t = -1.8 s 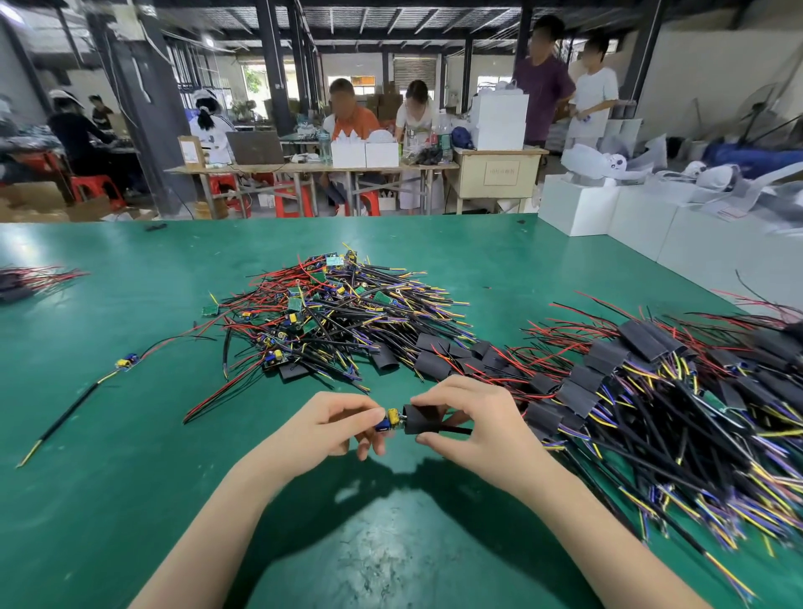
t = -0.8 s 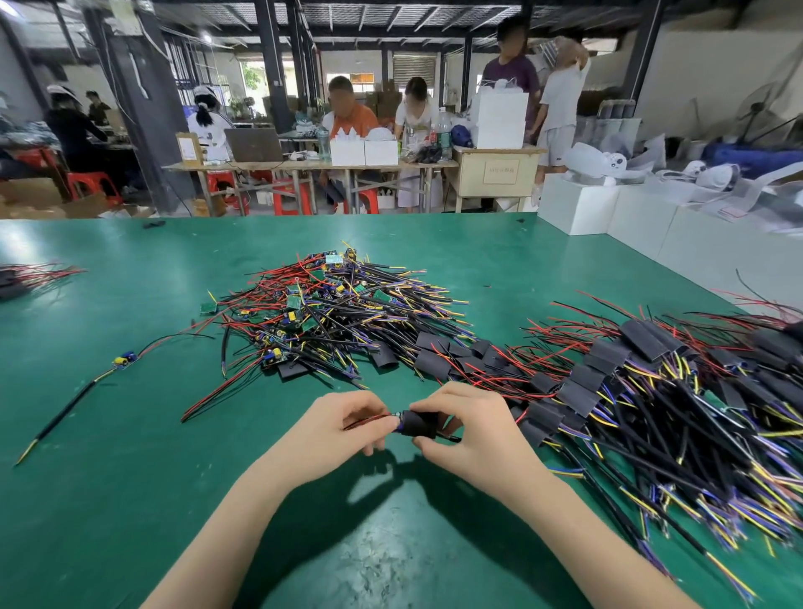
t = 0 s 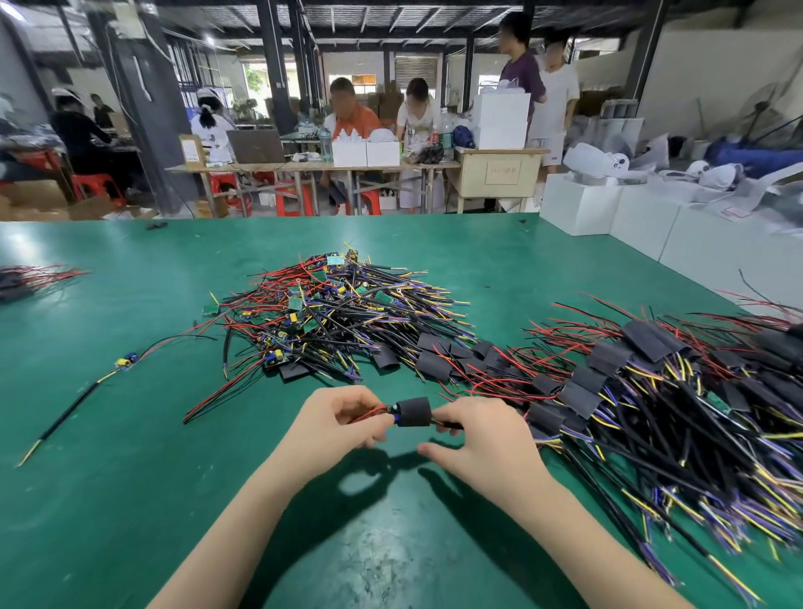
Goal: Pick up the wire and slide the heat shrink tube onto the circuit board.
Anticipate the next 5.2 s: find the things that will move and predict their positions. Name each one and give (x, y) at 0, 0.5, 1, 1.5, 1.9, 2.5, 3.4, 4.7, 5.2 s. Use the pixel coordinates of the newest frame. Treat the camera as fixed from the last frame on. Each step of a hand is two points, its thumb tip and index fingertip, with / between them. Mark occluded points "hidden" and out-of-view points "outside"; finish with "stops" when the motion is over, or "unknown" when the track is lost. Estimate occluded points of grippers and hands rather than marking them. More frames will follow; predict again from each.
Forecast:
wire with circuit board: (401, 412) (403, 419) (402, 423) (404, 417) (402, 414) (606, 359) hidden hidden hidden
black heat shrink tube: (413, 412) (415, 418) (415, 421) (415, 417) (412, 414) (609, 359) hidden hidden hidden
wire with circuit board: (272, 357) (272, 357) (272, 357) (272, 357) (272, 357) (272, 357) (266, 365) (277, 387) (287, 376)
black heat shrink tube: (434, 367) (434, 367) (434, 367) (434, 367) (434, 367) (434, 367) (428, 364) (419, 371) (435, 399)
left hand: (387, 420)/(385, 425) (397, 427)/(392, 431) (396, 429)/(390, 433) (392, 421)/(396, 428) (389, 422)/(391, 425) (265, 385)/(250, 358) (290, 390)/(282, 363) (310, 389)/(301, 373) (317, 373)/(320, 347)
right hand: (412, 437)/(430, 415) (410, 441)/(428, 426) (422, 431)/(422, 413) (425, 424)/(420, 398) (421, 423)/(418, 402) (588, 357)/(594, 347) (433, 369)/(442, 357) (416, 389)/(415, 356) (428, 421)/(429, 383)

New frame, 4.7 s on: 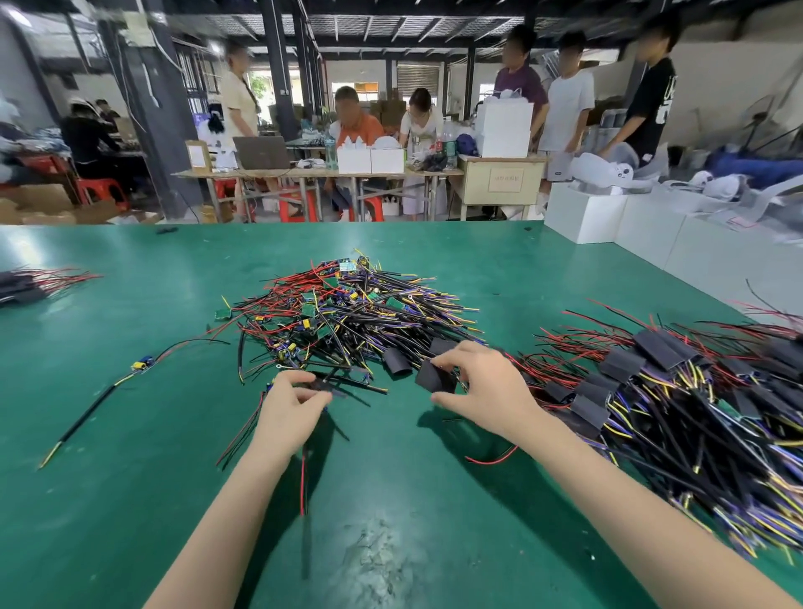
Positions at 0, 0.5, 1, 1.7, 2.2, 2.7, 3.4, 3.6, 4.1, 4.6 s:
wire with circuit board: (299, 392) (312, 381) (289, 366) (310, 399) (315, 412) (353, 432) (418, 417) (412, 401) (417, 403) (421, 411)
black heat shrink tube: (435, 377) (453, 404) (457, 405) (484, 388) (474, 391) (449, 416) (452, 418) (450, 408) (442, 409) (435, 414)
left hand: (326, 394)/(317, 378) (335, 378)/(338, 353) (312, 344)/(303, 316) (348, 360)/(360, 383) (358, 375)/(368, 402) (407, 413)/(416, 433) (414, 430)/(418, 411) (405, 412)/(403, 398) (405, 415)/(404, 400) (397, 408)/(399, 401)
right hand: (432, 395)/(431, 362) (446, 426)/(446, 389) (449, 426)/(448, 392) (487, 409)/(480, 381) (474, 413)/(468, 382) (453, 434)/(444, 403) (452, 435)/(440, 402) (451, 421)/(439, 388) (443, 424)/(433, 391) (436, 426)/(427, 391)

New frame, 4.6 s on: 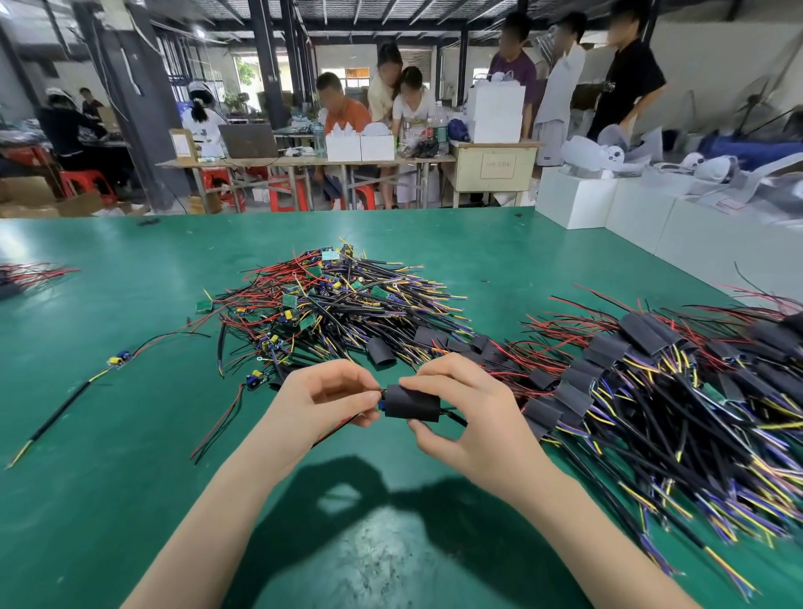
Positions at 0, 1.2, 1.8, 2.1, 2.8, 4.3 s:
wire with circuit board: (391, 402) (588, 371) hidden hidden hidden hidden
black heat shrink tube: (412, 404) (586, 371) hidden hidden hidden hidden
wire with circuit board: (253, 378) hidden (250, 396) (257, 392) (296, 354) (378, 403)
black heat shrink tube: (380, 353) (380, 353) (375, 347) (375, 349) (430, 360) (421, 405)
left hand: (374, 399)/(376, 392) (264, 385)/(279, 361) (251, 398)/(238, 391) (267, 387)/(259, 391) (292, 363)/(319, 343) (377, 417)/(388, 387)
right hand: (414, 417)/(404, 381) (574, 379)/(587, 352) (371, 349)/(391, 351) (385, 358)/(395, 348) (440, 376)/(438, 364) (437, 417)/(424, 390)

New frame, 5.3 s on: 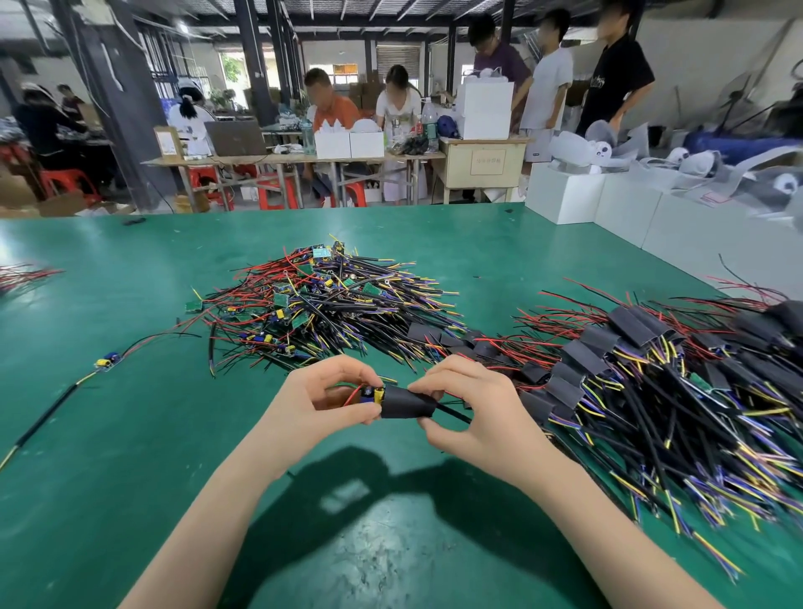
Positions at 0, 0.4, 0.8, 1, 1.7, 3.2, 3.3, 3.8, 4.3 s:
wire with circuit board: (373, 396) (376, 394) (388, 400) (387, 399) (520, 324) hidden hidden hidden hidden
black heat shrink tube: (406, 403) (407, 397) (404, 401) (404, 400) (525, 326) hidden hidden hidden hidden
wire with circuit board: hidden hidden hidden hidden hidden (274, 374) (273, 375) (272, 381) (259, 394)
black heat shrink tube: hidden hidden hidden hidden hidden (454, 345) (451, 347) (452, 336) (439, 354)
left hand: (377, 409)/(376, 388) (374, 401)/(367, 388) (374, 405)/(373, 386) (372, 407)/(369, 387) (338, 367)/(344, 361) (287, 389)/(296, 386) (280, 393)/(290, 385) (277, 390)/(284, 382) (356, 390)/(360, 379)
right hand: (423, 417)/(411, 392) (422, 410)/(411, 382) (418, 413)/(408, 384) (418, 412)/(408, 385) (530, 342)/(533, 314) (450, 364)/(449, 351) (452, 363)/(448, 352) (444, 352)/(453, 337) (419, 374)/(428, 356)

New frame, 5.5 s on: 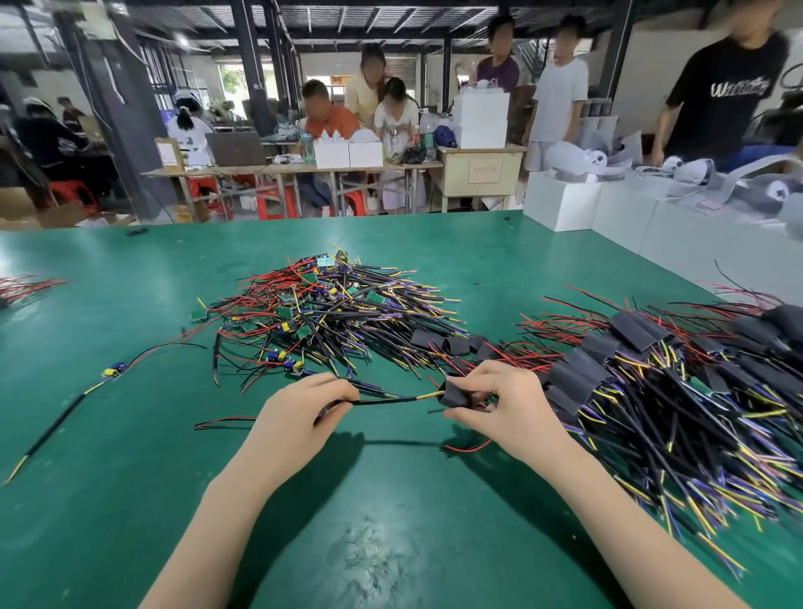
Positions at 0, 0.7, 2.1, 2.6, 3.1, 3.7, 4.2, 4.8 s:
wire with circuit board: (286, 418) (365, 434) (393, 401) (391, 410) (395, 414) (402, 424) (412, 435) (483, 351)
black heat shrink tube: (457, 394) (436, 418) (417, 412) (413, 419) (419, 420) (418, 429) (426, 439) (492, 354)
left hand: (347, 401)/(357, 400) (370, 443)/(371, 413) (381, 408)/(387, 391) (379, 418)/(384, 403) (384, 420)/(385, 408) (392, 429)/(396, 416) (404, 442)/(400, 428) (392, 403)/(389, 393)
right hand: (445, 415)/(440, 387) (429, 441)/(431, 412) (402, 428)/(406, 407) (406, 435)/(404, 411) (405, 438)/(414, 418) (414, 442)/(420, 432) (414, 450)/(418, 442) (472, 367)/(489, 347)

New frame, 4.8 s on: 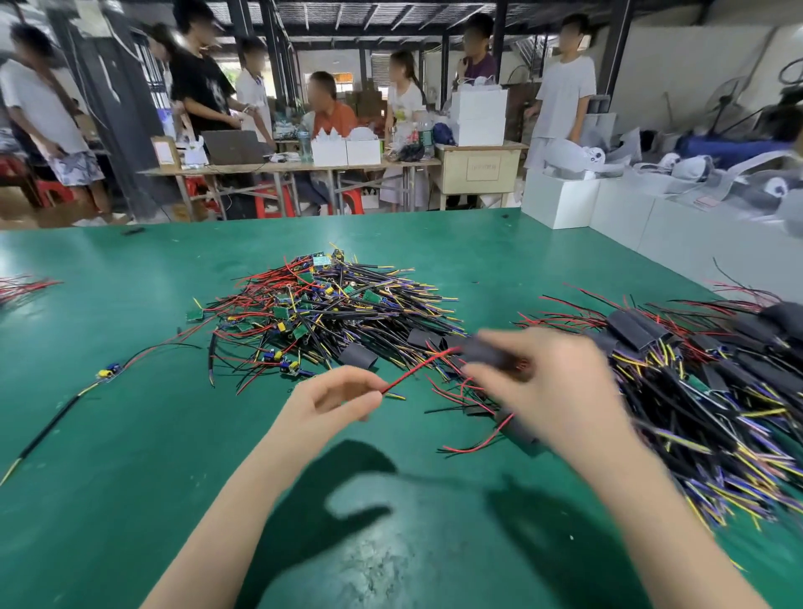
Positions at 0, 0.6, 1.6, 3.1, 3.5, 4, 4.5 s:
wire with circuit board: (289, 367) (286, 374) (248, 421) (264, 413) (280, 402) (365, 425) (370, 408)
black heat shrink tube: (358, 358) (358, 358) (367, 367) (416, 392) (427, 390) (411, 395) (399, 405)
left hand: (387, 405)/(384, 394) (310, 395)/(312, 364) (309, 404)/(311, 406) (318, 399)/(323, 403) (327, 389)/(335, 388) (362, 425)/(362, 397) (352, 417)/(359, 410)
right hand: (468, 368)/(485, 347) (388, 355)/(391, 342) (368, 375)/(365, 360) (422, 409)/(414, 388) (427, 399)/(418, 379) (417, 410)/(408, 387) (403, 410)/(388, 385)

